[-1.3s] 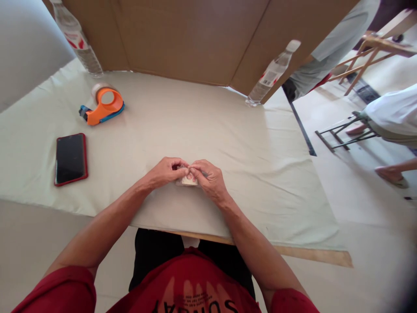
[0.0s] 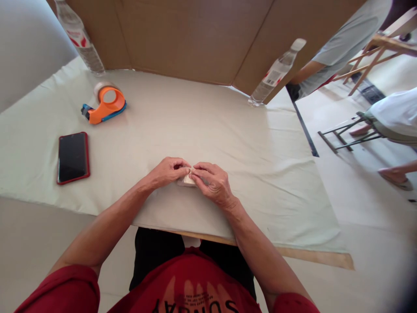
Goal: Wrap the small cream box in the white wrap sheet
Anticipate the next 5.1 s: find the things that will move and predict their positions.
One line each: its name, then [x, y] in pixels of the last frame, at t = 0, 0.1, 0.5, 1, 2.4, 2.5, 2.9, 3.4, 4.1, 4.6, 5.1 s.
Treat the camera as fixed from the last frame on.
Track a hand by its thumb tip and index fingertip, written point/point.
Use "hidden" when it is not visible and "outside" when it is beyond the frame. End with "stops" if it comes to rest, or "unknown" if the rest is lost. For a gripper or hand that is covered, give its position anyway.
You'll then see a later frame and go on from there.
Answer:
left hand: [190, 171]/[191, 173] [190, 171]/[191, 172] [190, 171]/[192, 172] [190, 171]/[191, 172] [182, 167]/[184, 168] [183, 169]/[184, 169] [187, 172]/[186, 170] [189, 175]/[188, 170] [190, 178]/[191, 172] stops
right hand: [193, 174]/[189, 174] [193, 174]/[190, 175] [193, 175]/[193, 171] [193, 175]/[189, 174] [198, 175]/[197, 165] [197, 175]/[197, 165] [193, 176]/[193, 167] [192, 176]/[192, 168] [197, 170]/[194, 174] [195, 174]/[194, 173] [198, 166]/[197, 170]

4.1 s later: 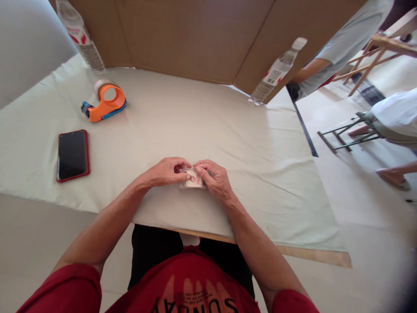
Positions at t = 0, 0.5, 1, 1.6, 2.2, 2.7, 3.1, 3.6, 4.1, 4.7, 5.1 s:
white translucent wrap sheet: [193, 177] [192, 177] [194, 177] [195, 164] [193, 172] [200, 165] [197, 165] [196, 160] [191, 161] [189, 163] [188, 163]
left hand: [190, 176]/[191, 170] [191, 177]/[192, 172] [191, 178]/[193, 171] [192, 171]/[190, 144] [187, 164]/[192, 155] [183, 157]/[188, 148] [191, 164]/[183, 160] [173, 149]/[169, 152] [165, 144]/[164, 138] [173, 158]/[175, 153] [166, 155]/[172, 151]
right hand: [197, 168]/[194, 172] [195, 173]/[194, 172] [199, 164]/[197, 168] [200, 137]/[200, 141] [195, 158]/[199, 152] [215, 147]/[215, 153] [207, 152]/[205, 155] [217, 145]/[215, 150] [223, 146]/[223, 143] [206, 151]/[203, 149] [200, 158]/[198, 158]

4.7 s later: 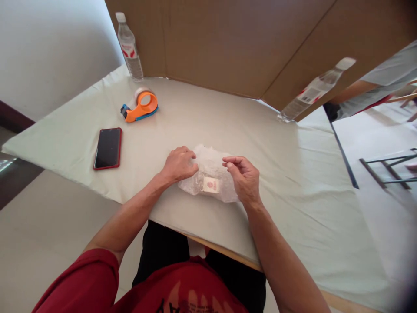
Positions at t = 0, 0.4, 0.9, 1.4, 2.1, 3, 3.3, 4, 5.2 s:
small cream box with red logo: [210, 184] [210, 184] [210, 184] [210, 184] [249, 171] [260, 172] [258, 173] [212, 178] [213, 178]
left hand: [194, 165]/[196, 160] [187, 161]/[193, 158] [199, 170]/[206, 170] [200, 178]/[203, 180] [203, 180]/[209, 173] [204, 192]/[209, 165] [201, 187]/[205, 165] [200, 188]/[206, 164] [205, 175]/[211, 167]
right hand: [229, 163]/[225, 160] [222, 169]/[219, 169] [216, 174]/[214, 174] [219, 178]/[216, 172] [244, 178]/[244, 161] [234, 187]/[233, 171] [254, 180]/[262, 166] [213, 186]/[213, 165] [223, 191]/[219, 192]

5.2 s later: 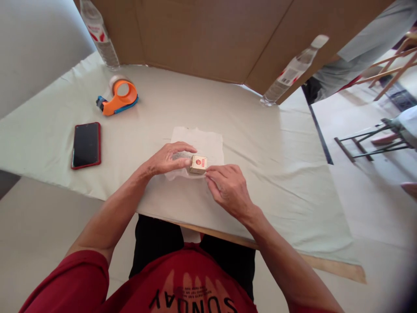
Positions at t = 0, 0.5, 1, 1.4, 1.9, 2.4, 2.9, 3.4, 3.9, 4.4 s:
white translucent wrap sheet: [196, 154] [198, 150] [200, 153] [202, 151] [200, 155] [203, 154] [208, 154] [214, 158] [211, 157] [206, 154]
left hand: [190, 162]/[197, 154] [195, 160]/[192, 162] [196, 161]/[193, 163] [191, 159]/[188, 154] [179, 163]/[171, 155] [184, 164]/[170, 161] [191, 159]/[184, 158] [195, 164]/[194, 161] [194, 166]/[196, 162] [197, 167]/[197, 164]
right hand: [209, 176]/[206, 178] [205, 160]/[206, 163] [208, 160]/[207, 159] [197, 168]/[196, 167] [194, 169]/[192, 164] [192, 169]/[191, 163] [192, 169]/[191, 164] [225, 166]/[223, 160] [218, 170]/[225, 162] [213, 165]/[223, 151]

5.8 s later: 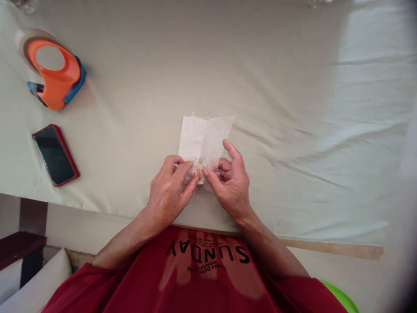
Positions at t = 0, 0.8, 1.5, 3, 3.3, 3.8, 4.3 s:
small cream box with red logo: [199, 174] [201, 177] [198, 175] [196, 177] [191, 178] [193, 183] [194, 180]
white translucent wrap sheet: [203, 148] [203, 146] [194, 143] [196, 157] [196, 166] [196, 184] [195, 181]
left hand: [195, 174]/[194, 165] [196, 176]/[201, 170] [194, 171]/[198, 159] [196, 171]/[200, 166] [193, 170]/[184, 164] [188, 177]/[190, 166] [184, 178]/[192, 159]
right hand: [204, 168]/[222, 140] [206, 171]/[215, 144] [199, 188]/[203, 154] [187, 150]/[187, 150] [191, 164]/[184, 163] [206, 190]/[184, 178] [205, 181]/[183, 171]

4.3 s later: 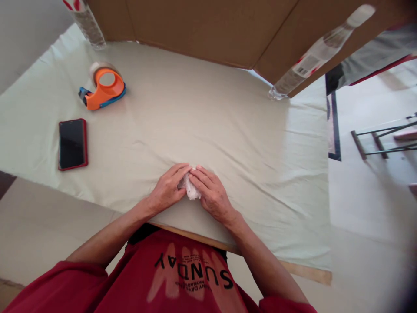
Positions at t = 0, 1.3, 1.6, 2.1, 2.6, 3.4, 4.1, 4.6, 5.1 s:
small cream box with red logo: [192, 185] [195, 161] [196, 161] [195, 163] [194, 166] [195, 166] [196, 172] [196, 174] [196, 176]
white translucent wrap sheet: [192, 186] [196, 155] [196, 155] [195, 158] [194, 160] [195, 159] [195, 165] [195, 168] [195, 170]
left hand: [183, 183]/[193, 168] [190, 163]/[189, 155] [191, 164]/[190, 156] [193, 166]/[192, 160] [193, 169]/[194, 161] [191, 170]/[196, 163] [189, 171]/[195, 167] [188, 173]/[196, 169] [189, 174]/[196, 170]
right hand: [200, 188]/[185, 176] [196, 165]/[213, 143] [196, 166]/[205, 150] [197, 168]/[202, 152] [197, 170]/[198, 152] [196, 170]/[199, 154] [212, 159]/[209, 151] [203, 157]/[203, 149] [201, 158]/[202, 160]

